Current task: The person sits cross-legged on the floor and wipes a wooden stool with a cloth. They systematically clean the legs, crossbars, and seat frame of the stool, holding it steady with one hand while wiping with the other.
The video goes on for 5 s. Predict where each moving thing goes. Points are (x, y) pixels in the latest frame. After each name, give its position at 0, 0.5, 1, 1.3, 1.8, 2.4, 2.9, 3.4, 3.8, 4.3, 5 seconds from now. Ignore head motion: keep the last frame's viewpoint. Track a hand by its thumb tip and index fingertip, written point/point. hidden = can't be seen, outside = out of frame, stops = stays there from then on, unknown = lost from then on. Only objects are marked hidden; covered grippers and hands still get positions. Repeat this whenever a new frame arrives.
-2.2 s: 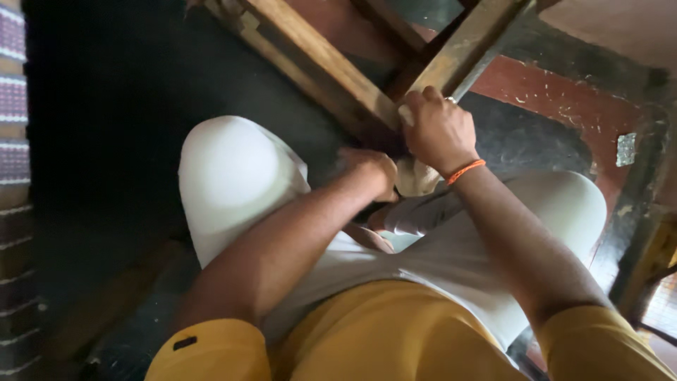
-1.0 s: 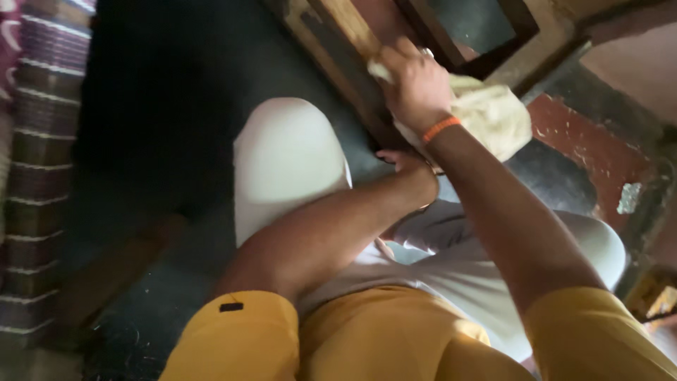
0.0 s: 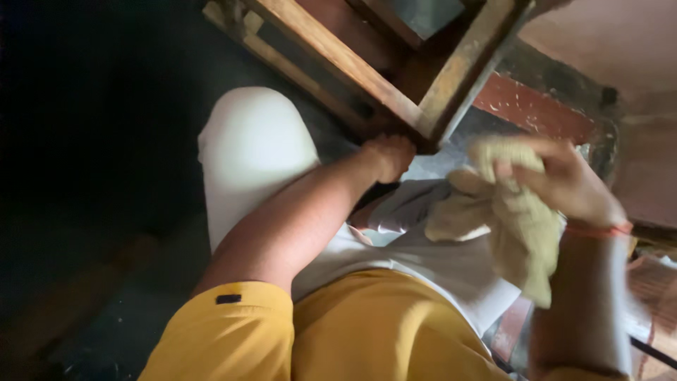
wooden stool: (397, 58) (389, 53) (373, 31) (362, 18) (382, 9) (360, 36) (383, 53) (409, 96) (397, 117) (377, 109) (402, 124)
cream wiping cloth: (506, 212) (413, 164) (433, 102) (433, 96) (455, 81) (468, 85) (463, 115) (442, 181) (399, 194) (365, 198) (321, 163)
left hand: (402, 174)/(405, 163) (383, 127)/(390, 62) (402, 135)/(387, 75) (401, 131)/(385, 74) (392, 144)/(371, 100) (399, 146)/(376, 109) (399, 126)/(372, 116) (380, 136)/(351, 133) (350, 105)/(323, 106) (316, 48)/outside (290, 18)/(320, 6)
right hand: (503, 171)/(493, 161) (423, 145)/(425, 130) (428, 108)/(452, 75) (424, 103)/(447, 77) (435, 88)/(460, 60) (478, 47)/(489, 37) (465, 79)/(485, 61) (436, 160)/(461, 155) (380, 192)/(412, 161) (349, 195)/(378, 172) (326, 40)/(349, 25)

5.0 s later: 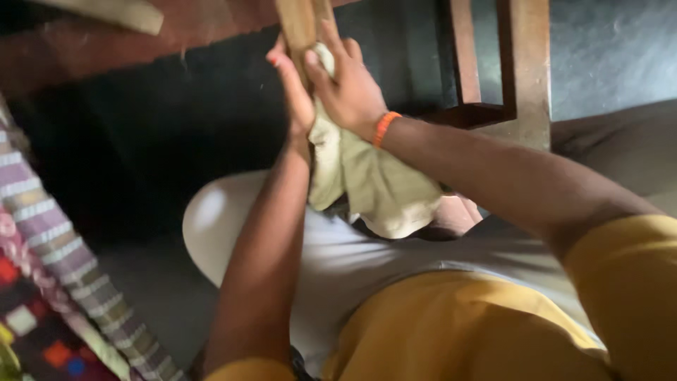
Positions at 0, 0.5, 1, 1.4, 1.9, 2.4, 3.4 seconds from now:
wooden stool: (434, 85) (436, 102) (426, 92) (418, 94) (402, 78) (394, 71) (397, 50)
cream wiping cloth: (365, 175) (340, 162) (349, 140) (379, 142) (329, 130) (333, 128) (317, 21)
left hand: (268, 59)/(291, 18) (293, 44)/(280, 11) (293, 42)/(292, 43) (291, 38)/(288, 31) (279, 35)/(270, 26) (276, 36)/(275, 30) (288, 24)/(269, 29)
right hand: (308, 59)/(324, 23) (335, 125)/(337, 109) (328, 61)/(337, 36) (321, 178)/(318, 156) (309, 60)/(320, 44) (315, 61)/(322, 48) outside

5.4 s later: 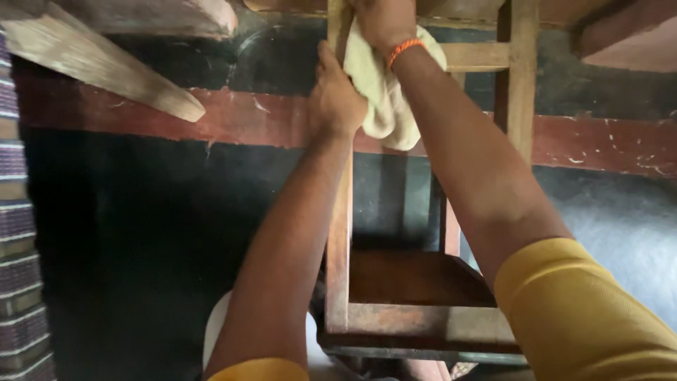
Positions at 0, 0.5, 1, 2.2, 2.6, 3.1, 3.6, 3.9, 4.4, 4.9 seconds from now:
wooden stool: (428, 201) (428, 203) (432, 204) (429, 213) (437, 228) (487, 291) (494, 311) (502, 328) (501, 327) (486, 321)
cream wiping cloth: hidden (385, 83) (384, 85) hidden (380, 282) (465, 330) (498, 374) (489, 357) (512, 359) (526, 360)
left hand: (361, 85)/(321, 36) (367, 87)/(324, 45) (360, 92)/(323, 49) (349, 75)/(319, 45) (343, 154)/(314, 123) (365, 274)/(356, 231) (384, 341)/(375, 304) (392, 369)/(385, 335) (387, 361)/(381, 339) (380, 344)/(367, 322)

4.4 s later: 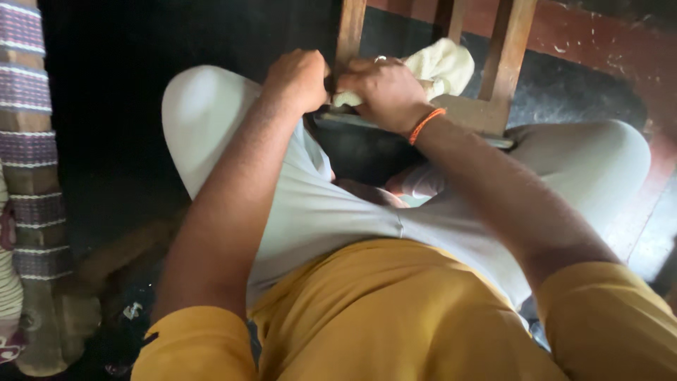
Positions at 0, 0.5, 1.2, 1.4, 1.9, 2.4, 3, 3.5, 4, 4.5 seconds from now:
wooden stool: (434, 64) (422, 67) (415, 19) (423, 7) (431, 14) (423, 7) (414, 17) (400, 38) (399, 50) (394, 59)
cream wiping cloth: (436, 70) (448, 74) (454, 62) (462, 67) (456, 76) (441, 94) (506, 59) (535, 126) (479, 84) (454, 96)
left hand: (326, 99)/(323, 81) (322, 88)/(312, 65) (368, 91)/(364, 72) (368, 87)/(367, 68) (352, 90)/(351, 75) (340, 106)/(339, 91) (448, 94)/(427, 86) (443, 100)/(426, 82) (441, 101)/(426, 79) (337, 147)/(356, 80)
right hand: (362, 107)/(343, 92) (388, 102)/(371, 92) (396, 101)/(377, 87) (421, 100)/(405, 89) (393, 106)/(383, 90) (384, 125)/(370, 106) (494, 116)/(508, 93) (468, 96)/(469, 76) (464, 89)/(460, 72) (452, 100)/(458, 80)

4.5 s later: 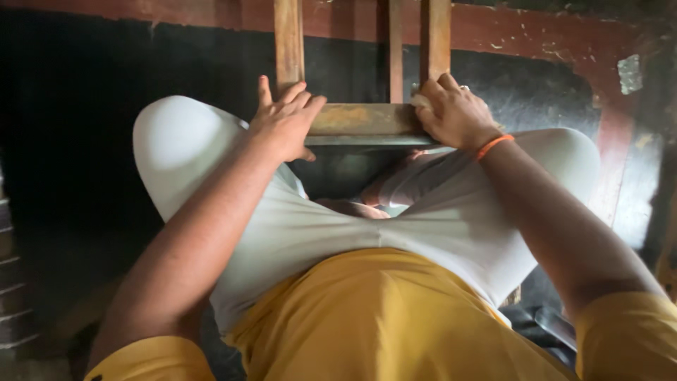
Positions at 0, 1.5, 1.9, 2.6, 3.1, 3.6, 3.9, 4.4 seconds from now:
wooden stool: (365, 74) (395, 57) (385, 71) (368, 84) (372, 71) (388, 65) (396, 66) (365, 94)
cream wiping cloth: (425, 104) (468, 48) (459, 58) (575, 113) (418, 107) (422, 108) (412, 108) (426, 113)
left hand: (320, 161)/(331, 97) (334, 141)/(318, 42) (344, 103)/(330, 46) (352, 79)/(345, 38) (313, 85)/(272, 51) (307, 58)/(299, 49) (300, 51)/(303, 42) (348, 96)/(310, 34)
right hand: (423, 108)/(427, 88) (379, 89)/(388, 82) (394, 101)/(384, 90) (549, 104)/(560, 92) (375, 146)/(367, 100) (351, 164)/(336, 105) (338, 169)/(310, 114) (435, 158)/(420, 121)

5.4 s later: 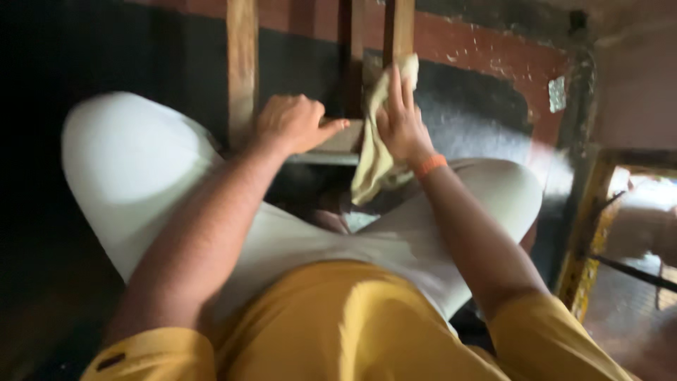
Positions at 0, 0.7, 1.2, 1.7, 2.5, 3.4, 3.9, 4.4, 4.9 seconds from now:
wooden stool: (328, 90) (323, 77) (322, 79) (319, 76) (317, 39) (313, 54) (321, 61) (329, 60) (326, 52)
cream wiping cloth: (379, 132) (382, 126) (396, 116) (398, 98) (345, 105) (331, 122) (334, 119) (337, 117) (320, 118)
left hand: (349, 130)/(312, 127) (347, 138)/(313, 139) (348, 135)/(309, 136) (271, 63)/(248, 48) (217, 40)/(247, 49) (223, 48)/(254, 73) (227, 50)/(258, 73) (223, 49)/(248, 59) (232, 45)/(243, 46)
right hand: (380, 115)/(400, 71) (388, 96)/(413, 45) (407, 58)/(403, 57) (403, 53)/(420, 49) (250, 71)/(267, 74) (272, 127)/(296, 113) (247, 125)/(262, 111) (265, 131)/(264, 120) (264, 127)/(234, 116)

